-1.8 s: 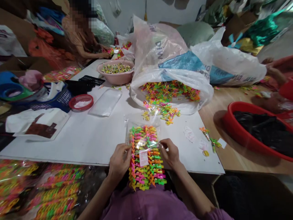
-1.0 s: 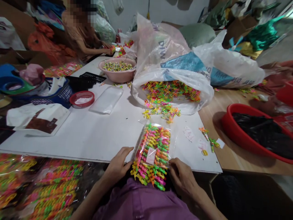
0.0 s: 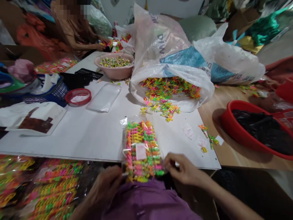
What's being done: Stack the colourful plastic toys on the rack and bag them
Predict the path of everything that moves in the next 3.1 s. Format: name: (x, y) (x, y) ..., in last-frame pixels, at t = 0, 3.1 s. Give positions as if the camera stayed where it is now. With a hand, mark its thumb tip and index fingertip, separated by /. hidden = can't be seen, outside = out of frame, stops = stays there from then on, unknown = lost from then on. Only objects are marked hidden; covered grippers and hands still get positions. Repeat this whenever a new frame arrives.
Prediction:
clear plastic bag with label: (141, 149) outside
rack filled with colourful toys: (142, 152) outside
left hand: (123, 174)/(120, 183) outside
right hand: (169, 164)/(166, 167) (104, 170)/(100, 163)

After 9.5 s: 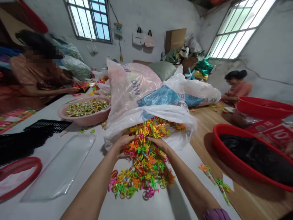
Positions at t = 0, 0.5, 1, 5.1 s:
heap of colourful plastic toys: (142, 156) (144, 167) (161, 158) (145, 178)
left hand: (139, 136)/(138, 133) (133, 178)/(134, 167) (171, 195)/(170, 181) outside
right hand: (148, 139)/(146, 138) (155, 159)/(157, 152) outside/(278, 219) (202, 186)/(198, 178)

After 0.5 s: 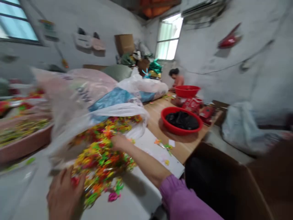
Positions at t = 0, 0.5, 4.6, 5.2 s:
heap of colourful plastic toys: (101, 162) (117, 149) (102, 170) (102, 169)
left hand: (88, 175)/(90, 167) (130, 171)/(129, 163) outside (111, 196)/(109, 177)
right hand: (111, 151)/(114, 145) (195, 155)/(194, 151) (146, 152)/(145, 149) (133, 147)/(137, 145)

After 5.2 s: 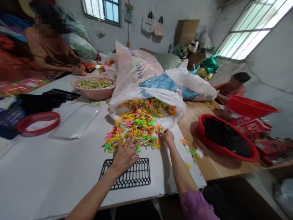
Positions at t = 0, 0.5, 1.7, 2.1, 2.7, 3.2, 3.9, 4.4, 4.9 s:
black plastic rack: (126, 173) (126, 173) (129, 176) (129, 176) (128, 176) (127, 175) (134, 177) (138, 177) (133, 172)
orange and yellow plastic toy: hidden hidden (101, 182) (101, 179) (100, 173) stops
green and orange plastic toy: hidden hidden hidden hidden hidden (137, 152) (123, 171) (120, 174) (112, 189)
left hand: (137, 155)/(140, 142) (137, 140)/(140, 131) (109, 193)/(111, 183) unknown
right hand: (161, 132)/(164, 132) (162, 128)/(164, 130) (109, 169)/(110, 168) (130, 135)/(128, 131) (151, 143)/(149, 141) (142, 154)/(138, 153) (124, 176)/(124, 172) (112, 183)/(113, 179) (115, 191)/(111, 189)

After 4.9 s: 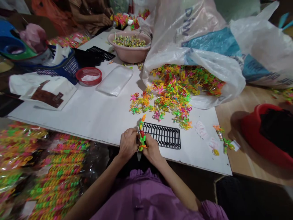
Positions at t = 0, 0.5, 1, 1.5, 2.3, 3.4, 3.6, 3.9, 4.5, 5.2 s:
black plastic rack: (159, 136) (155, 137) (156, 137) (159, 137) (150, 142) (156, 142) (158, 142) (153, 144) (158, 141) (155, 139)
orange and yellow plastic toy: (142, 122) (142, 122) (142, 122) (143, 122) (137, 124) (138, 124) (139, 123) (135, 125) (138, 127) (135, 125)
green and orange plastic toy: (142, 142) (135, 143) (136, 143) (136, 141) (126, 142) (131, 146) (132, 148) (129, 152) (133, 153) (132, 154)
pink and green plastic toy: hidden hidden hidden (163, 116) (156, 114) (139, 131) (139, 130) (137, 132) stops
left hand: (138, 139)/(139, 137) (140, 144)/(138, 139) (136, 128)/(131, 124) (138, 130)/(136, 126) (135, 129)/(133, 120) (138, 129)/(140, 127) (141, 133)/(142, 128) (137, 135)/(140, 133) (136, 136)/(140, 131) (135, 135)/(138, 132)
right hand: (143, 143)/(141, 141) (155, 127)/(149, 123) (156, 123)/(155, 121) (139, 143)/(139, 137) (162, 115)/(161, 115) (140, 131)/(139, 130) (140, 133)/(139, 131) (142, 129)/(141, 127) (137, 138)/(136, 134) (141, 127)/(139, 125)

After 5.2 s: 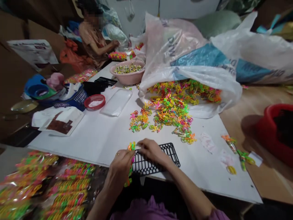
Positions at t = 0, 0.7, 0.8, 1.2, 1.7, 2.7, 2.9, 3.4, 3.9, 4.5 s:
black plastic rack: (153, 159) (146, 154) (148, 156) (147, 146) (148, 146) (148, 144) (147, 144) (149, 145) (145, 148) (147, 150)
orange and yellow plastic toy: (130, 147) (126, 142) (128, 143) (126, 135) (125, 136) (121, 138) (121, 138) (121, 138) (121, 138) hidden
green and orange plastic toy: (128, 179) (125, 170) (127, 171) (126, 161) (124, 166) hidden hidden (120, 149) (120, 149) (121, 170)
pink and green plastic toy: (133, 153) (130, 145) (131, 145) hidden hidden (126, 143) (126, 143) (126, 143) (126, 143) hidden
orange and green plastic toy: (155, 128) (148, 130) (149, 131) (145, 134) (143, 148) (136, 154) (135, 158) (131, 155) (127, 157) (128, 163)
yellow plastic toy: hidden hidden hidden hidden hidden hidden hidden (152, 126) (147, 119) (142, 141)
left hand: (132, 156)/(136, 152) (133, 150)/(134, 150) (133, 151)/(134, 151) (132, 142)/(131, 143) (145, 142)/(142, 144) (130, 161)/(133, 156) (132, 163)/(133, 154) (130, 163)/(136, 156) (125, 166)/(130, 160) (129, 144)/(133, 142)
right hand: (140, 147)/(138, 144) (152, 137)/(148, 136) (151, 136)/(151, 135) (147, 138)/(149, 138) (143, 151)/(145, 150) (140, 160)/(136, 158) (139, 162)/(135, 158) (140, 143)/(138, 144) (148, 121)/(151, 122) (136, 145)/(137, 143)

